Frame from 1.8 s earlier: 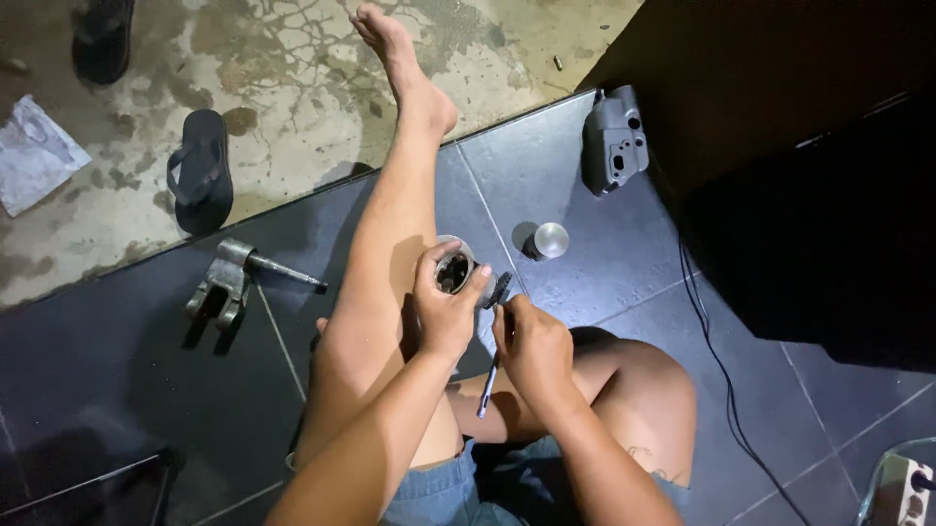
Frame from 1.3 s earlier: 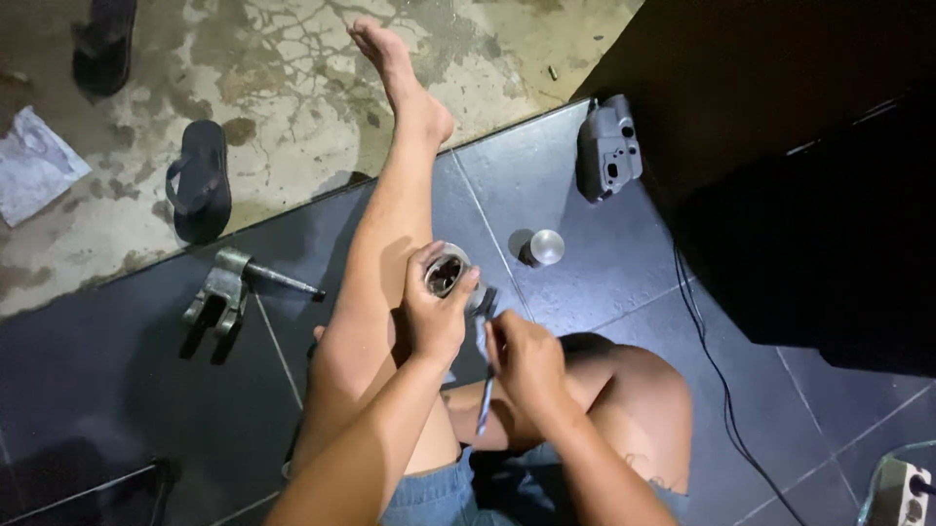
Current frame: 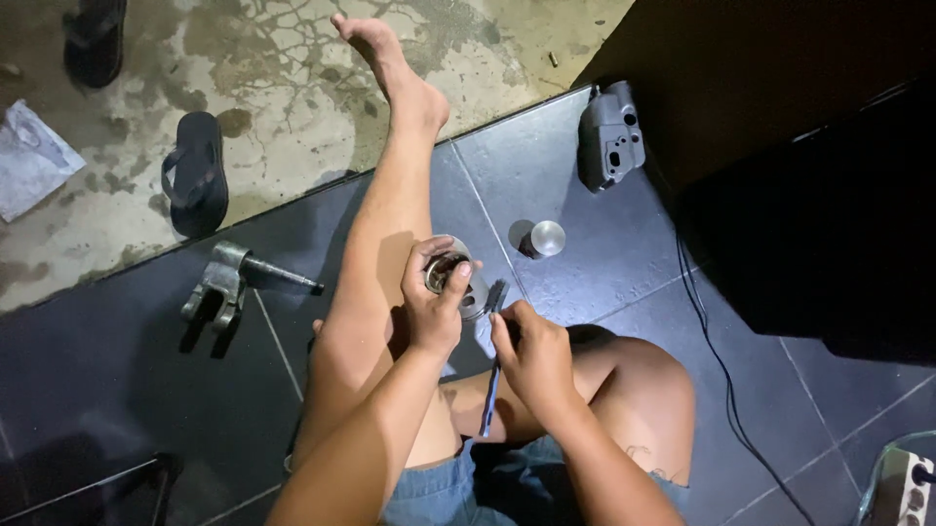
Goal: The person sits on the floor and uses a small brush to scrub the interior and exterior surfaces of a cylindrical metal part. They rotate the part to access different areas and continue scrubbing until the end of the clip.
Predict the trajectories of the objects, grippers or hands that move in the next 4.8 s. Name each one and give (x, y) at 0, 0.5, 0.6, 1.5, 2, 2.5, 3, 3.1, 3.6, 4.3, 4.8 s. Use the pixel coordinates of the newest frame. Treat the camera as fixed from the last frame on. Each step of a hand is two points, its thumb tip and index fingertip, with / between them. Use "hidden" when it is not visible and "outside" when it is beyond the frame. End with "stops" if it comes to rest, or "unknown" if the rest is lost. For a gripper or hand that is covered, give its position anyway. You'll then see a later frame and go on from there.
left hand: (467, 267)/(453, 245) (464, 266)/(457, 248) (460, 265)/(455, 246) (455, 260)/(450, 247) (491, 271)/(451, 239) (492, 274)/(452, 235) (482, 281)/(444, 231) (481, 283)/(444, 232) (472, 289)/(446, 232) (484, 274)/(424, 230) (491, 276)/(452, 234)

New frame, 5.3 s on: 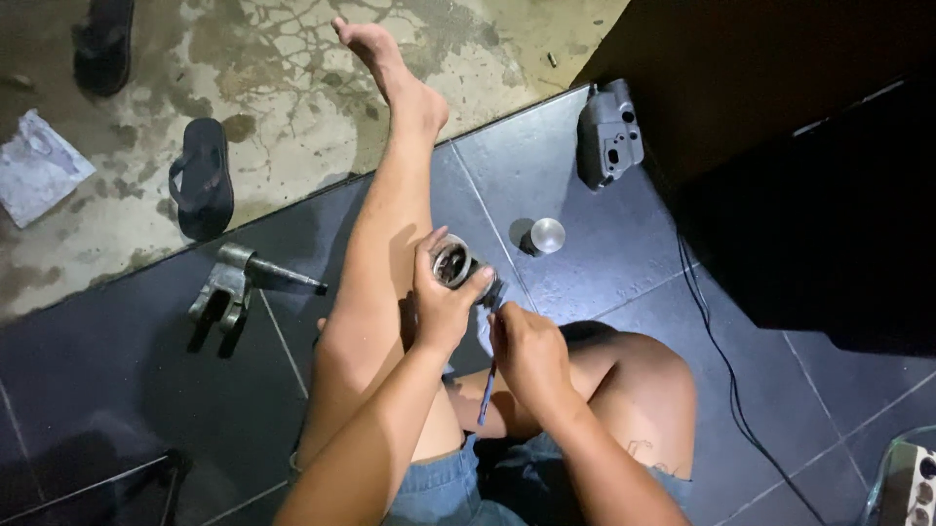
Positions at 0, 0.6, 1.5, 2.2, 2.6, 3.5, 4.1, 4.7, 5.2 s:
cylindrical metal piston: (459, 269) (466, 276) (504, 290) (498, 276) (490, 278) (495, 276) (499, 274) (491, 276) (488, 294)
small blue-handled brush: (491, 355) (517, 324) (554, 314) (557, 304) (546, 292) (547, 295) (545, 291) (530, 271) (541, 294)
left hand: (484, 271)/(450, 230) (485, 281)/(467, 243) (519, 308)/(506, 276) (518, 300)/(505, 255) (502, 288)/(491, 254) (515, 297)/(494, 254) (517, 298)/(496, 252) (498, 285)/(495, 259) (483, 275)/(499, 261)
right hand: (493, 321)/(508, 326) (512, 289)/(524, 292) (552, 277)/(545, 279) (555, 278)/(552, 278) (547, 287)/(542, 280) (532, 293)/(536, 282) (534, 290)/(539, 281) (530, 279)/(535, 269) (528, 302)/(535, 291)

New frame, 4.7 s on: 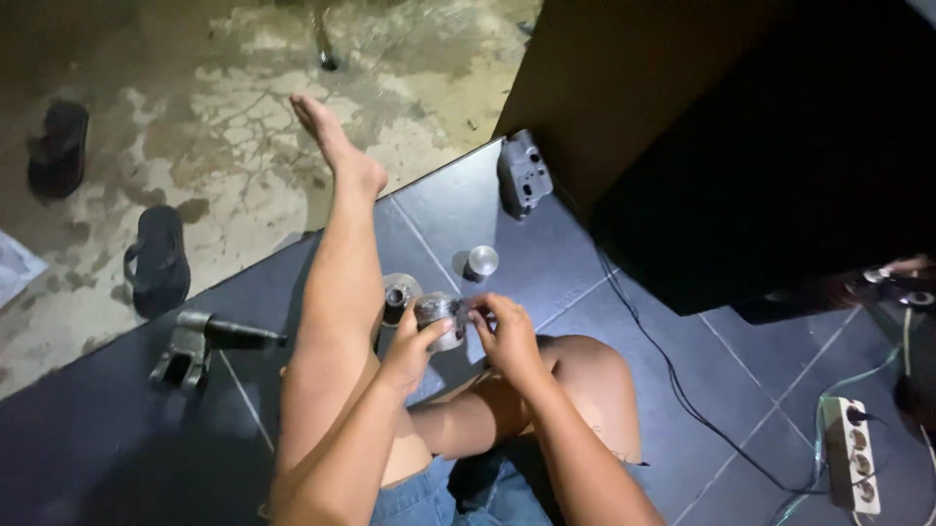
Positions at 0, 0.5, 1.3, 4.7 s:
small blue-handled brush: (471, 307) (479, 322) (478, 319) (460, 342)
left hand: (447, 325)/(442, 303) (432, 317)/(445, 304) (428, 305)/(442, 304) (421, 301)/(420, 289)
right hand: (471, 313)/(475, 304) (469, 330)/(473, 319) (471, 325)/(474, 318) outside/(681, 402)

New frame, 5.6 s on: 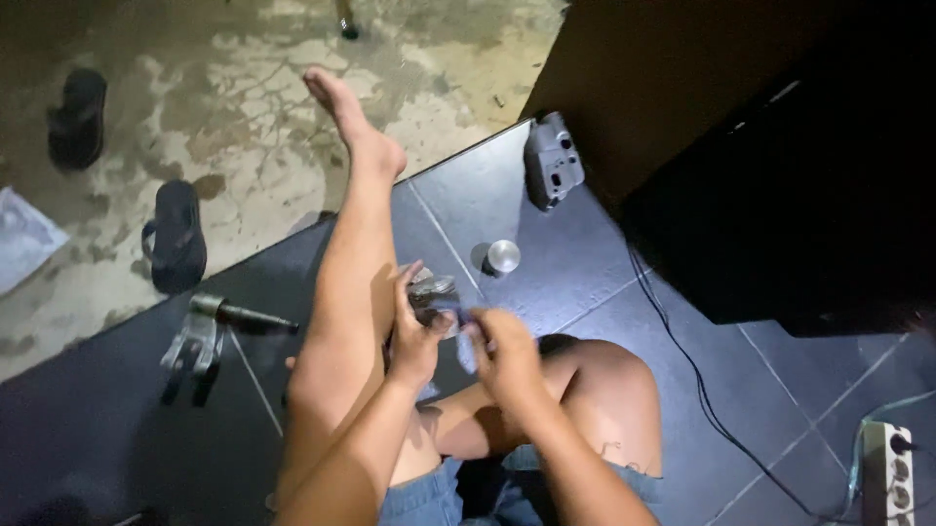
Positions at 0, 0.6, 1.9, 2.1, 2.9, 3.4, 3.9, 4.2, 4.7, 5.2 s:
cylindrical metal piston: (434, 302) (447, 321) (459, 332) (455, 334) (445, 330) (444, 328) (443, 331) (447, 334) (441, 329) (439, 328)
small blue-handled brush: (465, 314) (492, 320) (499, 323) (493, 331) (497, 315) (499, 311) (493, 313) (500, 301) (482, 323) (484, 309)
left hand: (450, 312)/(422, 273) (429, 306)/(446, 289) (448, 319)/(463, 306) (444, 317)/(461, 306) (455, 327)/(451, 299) (450, 315)/(450, 302) (443, 314)/(448, 305) (432, 308)/(449, 304) (431, 308)/(440, 301) (422, 302)/(441, 300)
right hand: (473, 329)/(475, 315) (483, 328)/(490, 324) (497, 326)/(504, 327) (490, 333)/(496, 333) (486, 323)/(496, 322) (487, 320)/(500, 320) (483, 321)/(495, 317) (478, 316)/(490, 317) stops

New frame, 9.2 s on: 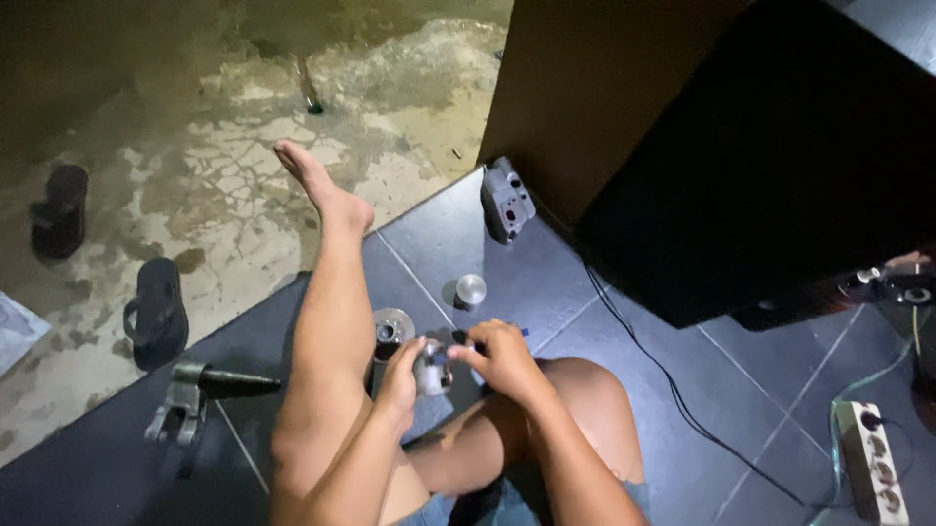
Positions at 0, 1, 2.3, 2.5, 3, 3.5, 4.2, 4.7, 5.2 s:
cylindrical metal piston: (431, 368) (427, 380) (433, 358) (434, 363) (428, 352) (431, 356) (430, 366) (431, 368) (438, 390)
small blue-handled brush: (474, 343) (474, 349) (459, 338) (474, 350) (471, 333) (480, 332) (470, 341) (485, 355) (480, 372)
right hand: (449, 362)/(468, 359) (460, 351)/(469, 354) (457, 350)/(468, 352) (458, 348)/(473, 355) (469, 341)/(483, 349) (472, 347)/(484, 362) (464, 364)/(481, 373) (475, 366)/(486, 372) (478, 367)/(487, 375)

